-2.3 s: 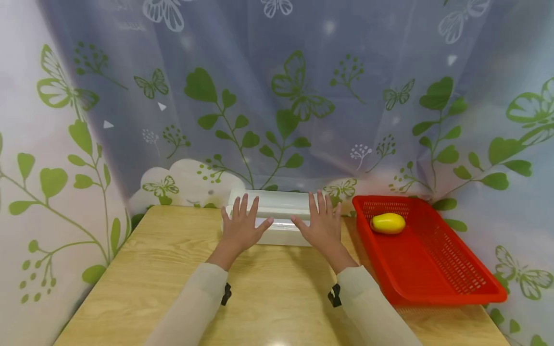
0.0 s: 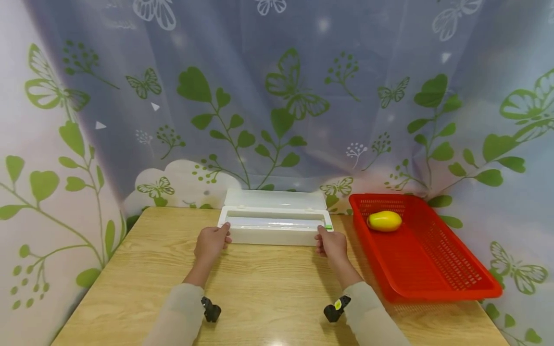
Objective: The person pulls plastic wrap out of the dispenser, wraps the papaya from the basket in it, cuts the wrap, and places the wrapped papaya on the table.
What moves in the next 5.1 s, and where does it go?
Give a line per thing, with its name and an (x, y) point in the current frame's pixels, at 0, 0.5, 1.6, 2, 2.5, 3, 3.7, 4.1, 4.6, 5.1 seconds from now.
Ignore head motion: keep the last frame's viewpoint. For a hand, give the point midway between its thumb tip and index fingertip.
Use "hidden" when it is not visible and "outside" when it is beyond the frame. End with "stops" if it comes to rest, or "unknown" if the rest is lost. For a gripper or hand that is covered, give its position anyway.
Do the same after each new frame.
left hand: (231, 226) (232, 226) (231, 221) (231, 220) (229, 219) (230, 218) (230, 210) (230, 207) (228, 203) (227, 199)
right hand: (315, 230) (315, 228) (319, 219) (317, 221) (317, 221) (317, 220) (318, 217) (320, 215) (321, 209) (324, 205)

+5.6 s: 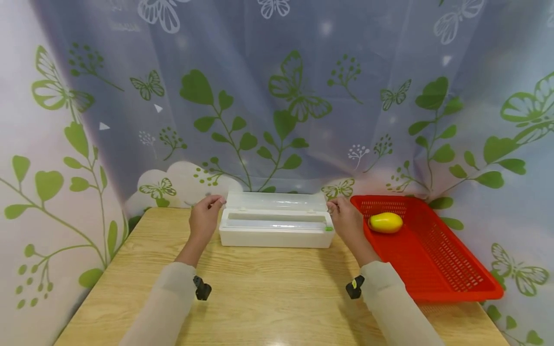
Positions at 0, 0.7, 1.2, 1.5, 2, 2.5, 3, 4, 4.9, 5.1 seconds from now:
clear plastic wrap sheet: (276, 212) (277, 210) (277, 207) (277, 204) (278, 201) (278, 197) (278, 194) (278, 187) (278, 180) (278, 178)
left hand: (227, 197) (226, 191) (226, 187) (226, 184) (225, 180) (225, 173) (222, 166) (219, 154) (219, 141) (218, 138)
right hand: (326, 203) (329, 197) (330, 193) (332, 191) (333, 186) (334, 179) (335, 171) (337, 158) (340, 147) (340, 145)

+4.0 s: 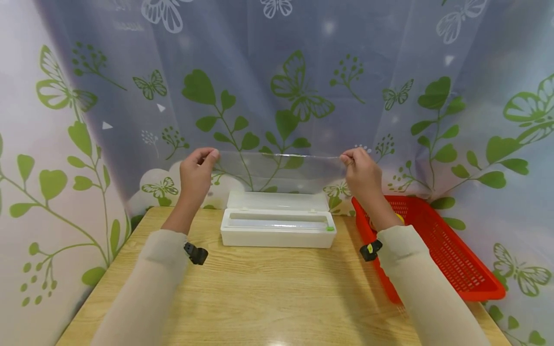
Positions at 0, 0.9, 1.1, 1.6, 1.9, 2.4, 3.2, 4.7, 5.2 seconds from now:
clear plastic wrap sheet: (280, 186) (280, 180) (280, 177) (280, 177) (280, 179) (280, 184) (279, 201) (277, 255) (276, 269)
left hand: (222, 153) (221, 141) (220, 138) (220, 139) (221, 142) (219, 148) (215, 178) (206, 267) (205, 287)
right hand: (339, 158) (342, 147) (342, 144) (343, 146) (342, 149) (343, 156) (346, 183) (351, 270) (343, 295)

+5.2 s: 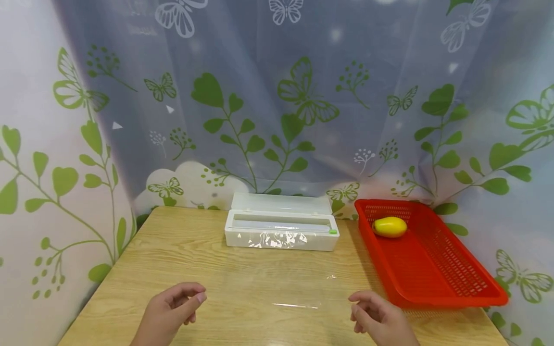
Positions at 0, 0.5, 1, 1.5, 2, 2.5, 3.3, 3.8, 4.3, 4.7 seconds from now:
clear plastic wrap sheet: (280, 269) (279, 280) (278, 286) stops
left hand: (210, 286) (213, 304) (216, 323) stops
right hand: (346, 296) (341, 316) (338, 325) (334, 329) (331, 325) (332, 325) (348, 282) (376, 230) (388, 207) (391, 202)

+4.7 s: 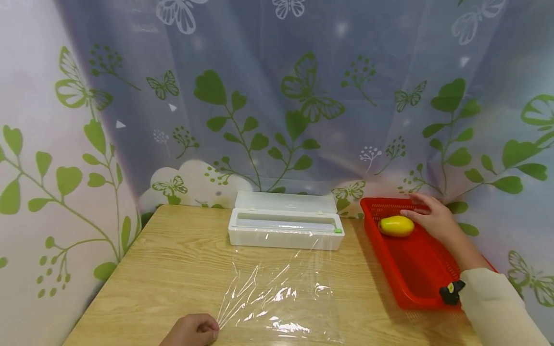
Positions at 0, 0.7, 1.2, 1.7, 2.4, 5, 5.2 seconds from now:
yellow papaya: (396, 226) (396, 226) (395, 226) (396, 225) (395, 225) (402, 216) (403, 214)
right hand: (398, 202) (398, 208) (396, 212) (395, 215) (395, 216) (403, 211) (404, 209)

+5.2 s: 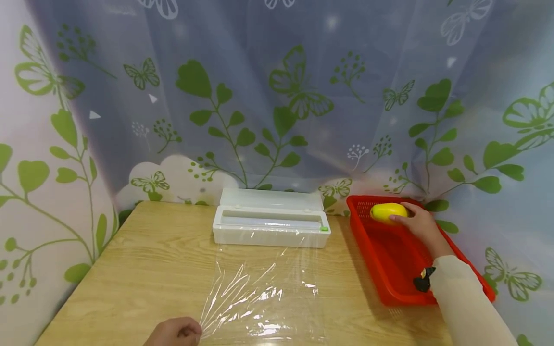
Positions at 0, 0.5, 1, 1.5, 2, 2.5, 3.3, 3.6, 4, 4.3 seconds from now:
yellow papaya: (389, 212) (389, 209) (377, 215) (350, 230) (310, 247) (281, 261) (267, 273) (266, 276) stops
right hand: (390, 207) (390, 203) (380, 208) (355, 224) (317, 239) (287, 252) (273, 263) stops

